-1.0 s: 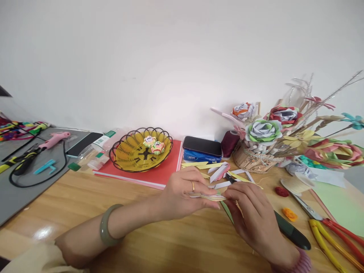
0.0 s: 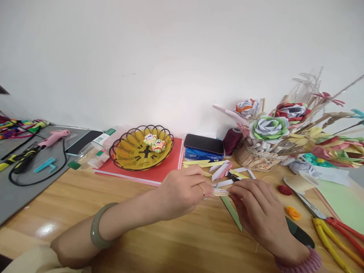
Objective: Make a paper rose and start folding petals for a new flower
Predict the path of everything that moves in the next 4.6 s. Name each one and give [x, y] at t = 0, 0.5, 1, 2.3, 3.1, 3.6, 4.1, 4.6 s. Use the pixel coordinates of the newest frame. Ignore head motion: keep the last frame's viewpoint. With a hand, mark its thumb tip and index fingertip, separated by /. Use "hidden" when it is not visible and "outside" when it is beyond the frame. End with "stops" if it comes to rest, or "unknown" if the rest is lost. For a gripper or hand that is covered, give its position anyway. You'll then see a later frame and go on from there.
bundle of folded paper petals: [218, 193] [213, 207] [219, 196] [225, 197] [224, 208] [225, 208] [222, 210] [220, 210]
left hand: [212, 191]/[212, 194] [226, 195]/[220, 204] [226, 200]/[221, 197] [219, 200]/[218, 201] [227, 212]/[223, 214] [227, 212]/[228, 214] [222, 212]/[224, 214] [224, 212]/[225, 211]
right hand: [234, 193]/[228, 191] [243, 214]/[223, 205] [243, 200]/[231, 192] [243, 187]/[236, 192] [225, 200]/[216, 203] [226, 194]/[229, 208] [221, 204]/[220, 205] [222, 201]/[224, 209]

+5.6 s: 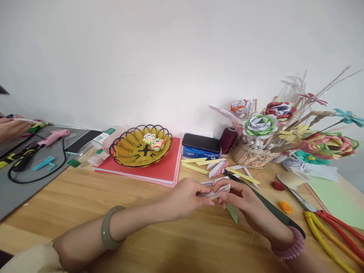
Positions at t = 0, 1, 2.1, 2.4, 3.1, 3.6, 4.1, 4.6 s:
bundle of folded paper petals: [215, 193] [207, 209] [203, 207] [219, 192] [222, 190] [218, 181] [215, 179] [216, 177]
left hand: [215, 203]/[220, 204] [201, 205]/[199, 209] [198, 204]/[199, 208] [213, 194]/[216, 188] [227, 192]/[225, 201] [228, 180]/[222, 191] [226, 178]/[223, 187] [222, 189]/[222, 174]
right hand: [216, 189]/[212, 192] [210, 209]/[208, 211] [207, 207]/[205, 212] [219, 195]/[210, 194] [224, 193]/[217, 191] [220, 183]/[205, 184] [218, 184]/[211, 187] [221, 189]/[223, 197]

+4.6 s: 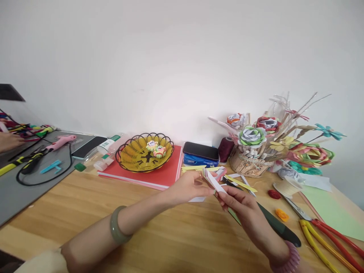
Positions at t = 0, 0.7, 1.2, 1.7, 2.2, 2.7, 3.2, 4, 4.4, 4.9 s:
bundle of folded paper petals: [214, 182] [219, 193] [212, 187] [205, 178] [207, 180] [207, 180] [210, 181] stops
white spool of thread: [288, 188] [288, 188] [288, 188] [288, 188] [288, 188] [287, 196] [286, 209] [259, 192] [255, 193] [255, 193]
left hand: [219, 193]/[219, 180] [213, 198]/[212, 197] [215, 190]/[212, 199] [213, 180]/[208, 186] [216, 181]/[210, 187] [214, 181]/[210, 188] [216, 183]/[213, 192] [209, 182]/[208, 186] [210, 179]/[207, 184] [209, 175]/[204, 183]
right hand: [219, 193]/[220, 201] [223, 196]/[217, 198] [233, 175]/[223, 174] unknown

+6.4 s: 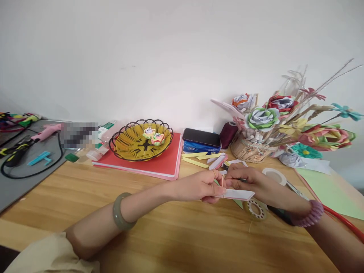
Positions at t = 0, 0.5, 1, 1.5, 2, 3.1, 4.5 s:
bundle of folded paper petals: [229, 194] [215, 185] [221, 176] [220, 176] [221, 178] [218, 179] [218, 182]
left hand: [231, 191]/[221, 189] [216, 182]/[213, 183] [222, 174]/[217, 180] [219, 174]/[217, 178] [217, 176]/[216, 182] [217, 168]/[212, 177] [219, 174]/[213, 180]
right hand: [224, 181]/[230, 192] [222, 183]/[225, 194] [224, 193]/[215, 191] [224, 192]/[219, 192] [223, 191]/[219, 195] [229, 196]/[224, 203] [225, 190]/[218, 190]

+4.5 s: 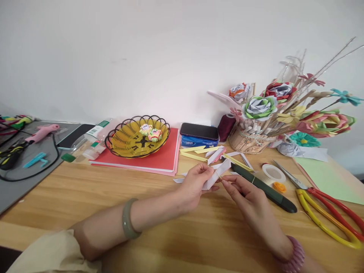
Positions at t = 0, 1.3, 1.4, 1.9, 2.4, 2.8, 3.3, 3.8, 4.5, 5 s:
bundle of folded paper petals: [217, 174] [220, 177] [220, 177] [224, 180] [222, 181] [220, 199] [208, 209] [210, 211] [209, 217] [212, 217]
left hand: [217, 167]/[211, 172] [220, 169]/[215, 176] [221, 169]/[215, 175] [227, 173]/[219, 178] [223, 175]/[225, 179] [223, 189]/[221, 190] [211, 208]/[216, 214] [213, 207]/[216, 212] [210, 207]/[212, 210] [211, 209]/[212, 212]
right hand: [224, 182]/[216, 182] [226, 189]/[221, 191] [227, 187]/[223, 191] [234, 197]/[226, 197] [230, 186]/[227, 193] [233, 203]/[222, 198] [222, 212]/[210, 212] [222, 211]/[214, 213] [221, 203]/[213, 205] [227, 211]/[219, 210]

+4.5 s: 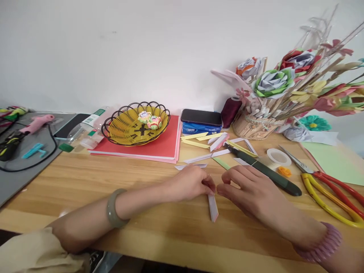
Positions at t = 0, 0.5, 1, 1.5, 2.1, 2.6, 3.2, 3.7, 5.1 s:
left hand: [213, 192]/[215, 195] [214, 195]/[215, 197] [216, 197]/[212, 196] [215, 195]/[211, 194] [214, 193]/[214, 195] [217, 190]/[212, 195] [219, 198]/[212, 201] [217, 192]/[215, 196] [216, 197]/[212, 203]
right hand: [226, 188]/[217, 190] [231, 195]/[223, 195] [223, 192]/[221, 197] [223, 201]/[223, 208] [221, 190]/[218, 195] [219, 188]/[214, 197] [223, 193]/[222, 199] [221, 197]/[219, 201] [218, 200]/[219, 202]

